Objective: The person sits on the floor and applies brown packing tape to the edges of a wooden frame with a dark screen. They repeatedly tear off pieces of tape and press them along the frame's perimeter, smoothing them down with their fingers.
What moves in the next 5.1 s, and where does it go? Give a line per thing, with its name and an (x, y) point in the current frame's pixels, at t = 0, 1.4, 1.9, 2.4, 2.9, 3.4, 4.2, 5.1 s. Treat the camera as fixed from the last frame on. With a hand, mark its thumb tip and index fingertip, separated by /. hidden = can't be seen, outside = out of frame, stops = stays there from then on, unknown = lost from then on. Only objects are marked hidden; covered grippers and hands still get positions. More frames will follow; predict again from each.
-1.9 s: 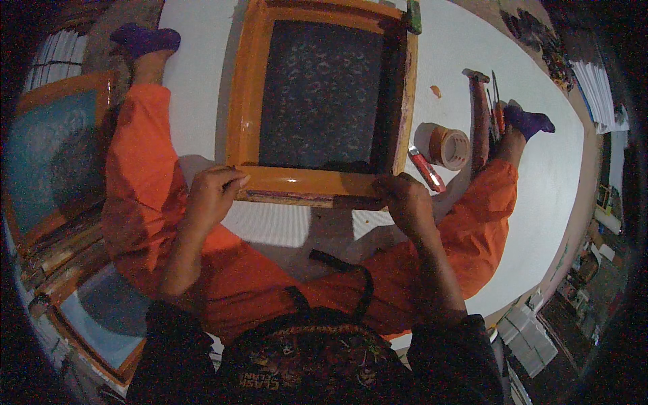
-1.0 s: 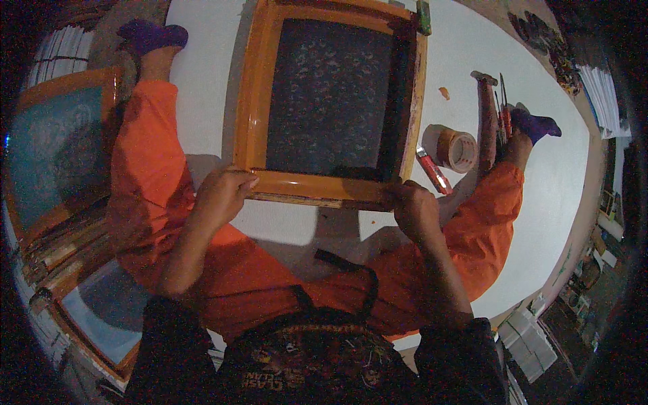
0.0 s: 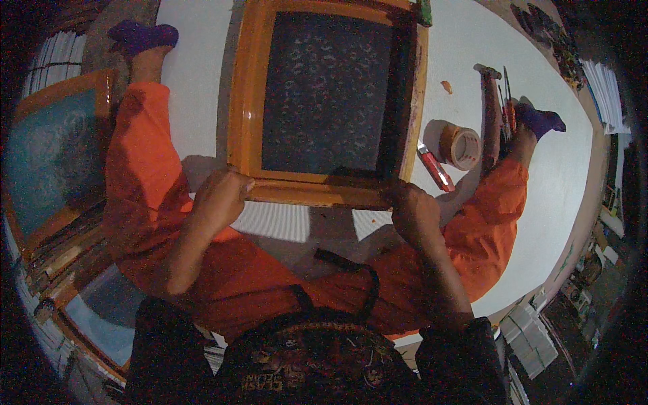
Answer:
left hand: (245, 187)/(245, 186) (264, 204)/(261, 185) (258, 199)/(248, 181) (259, 206)/(261, 177) (244, 193)/(258, 175) (324, 222)/(324, 179) (294, 217)/(273, 174) (286, 201)/(275, 168)
right hand: (401, 202)/(394, 191) (382, 211)/(383, 182) (392, 206)/(391, 185) (384, 208)/(377, 183) (398, 208)/(380, 186) (344, 222)/(352, 184) (352, 223)/(352, 191) (360, 199)/(361, 174)

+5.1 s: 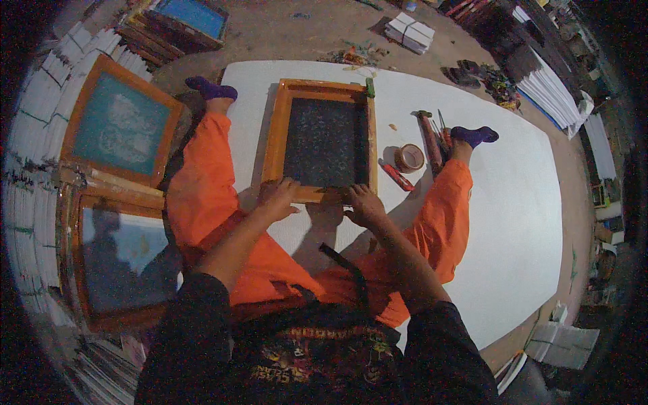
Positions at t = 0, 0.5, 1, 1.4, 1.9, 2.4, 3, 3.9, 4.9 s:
left hand: (295, 210)/(289, 187) (298, 210)/(285, 199) (271, 178)/(258, 172) (268, 180)/(264, 179) (265, 181)/(260, 178) (265, 189)/(257, 186) (267, 185)/(259, 180) (267, 191)/(261, 184) (271, 185)/(258, 183)
right hand: (349, 212)/(346, 191) (344, 206)/(347, 196) (320, 216)/(324, 195) (271, 213)/(274, 194) (288, 210)/(288, 191) (275, 214)/(275, 194) (274, 202)/(273, 194) (324, 185)/(322, 173) (270, 213)/(271, 198)

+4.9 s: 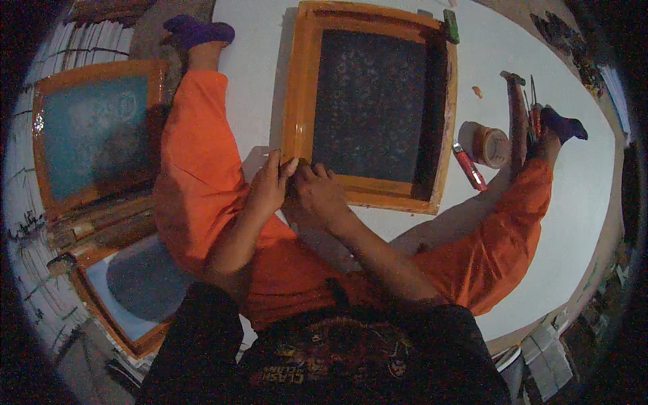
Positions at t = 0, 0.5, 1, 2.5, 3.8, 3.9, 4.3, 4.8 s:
wooden frame with dark screen: (370, 105) (370, 105) (369, 104) (369, 90) (366, 116) (371, 117) (371, 110) (369, 110)
red utility knife: (470, 168) (470, 168) (470, 168) (465, 162) (477, 199) stops
left hand: (295, 161)/(279, 153) (295, 160)/(280, 148) (298, 170)/(282, 141) (309, 154)/(299, 151) (279, 128)/(269, 124) (280, 131)/(274, 126) (271, 83)/(267, 88) (267, 59)/(263, 71)
right hand: (295, 199)/(297, 175) (307, 205)/(298, 176) (413, 196)/(421, 173) (452, 149)/(462, 138) (438, 144)/(465, 118) (439, 143)/(466, 120) (441, 145)/(467, 127) (438, 146)/(465, 127)

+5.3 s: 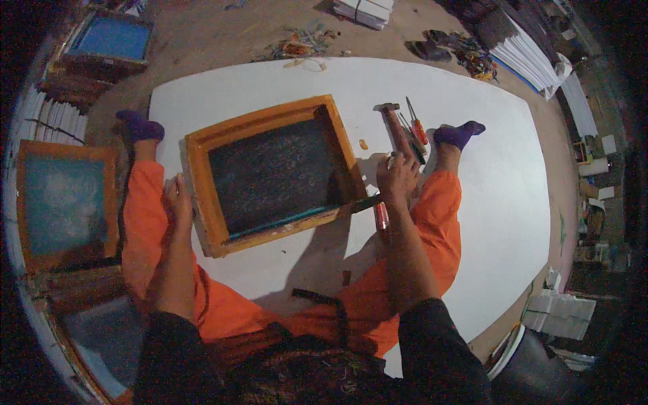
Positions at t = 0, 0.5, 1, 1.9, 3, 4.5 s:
brown packing tape roll: (393, 170) (396, 163) (389, 181) (310, 253) (288, 243) (278, 246)
left hand: (179, 176)/(181, 175) (189, 182)/(191, 180) (286, 231)/(273, 211) (307, 253)/(301, 245) (265, 232)/(261, 232) (264, 242)/(259, 244)
right hand: (386, 163)/(398, 155) (388, 156)/(394, 153) (399, 172)/(399, 164) (309, 249)/(307, 242) (293, 254)/(290, 227) (297, 214)/(308, 198)

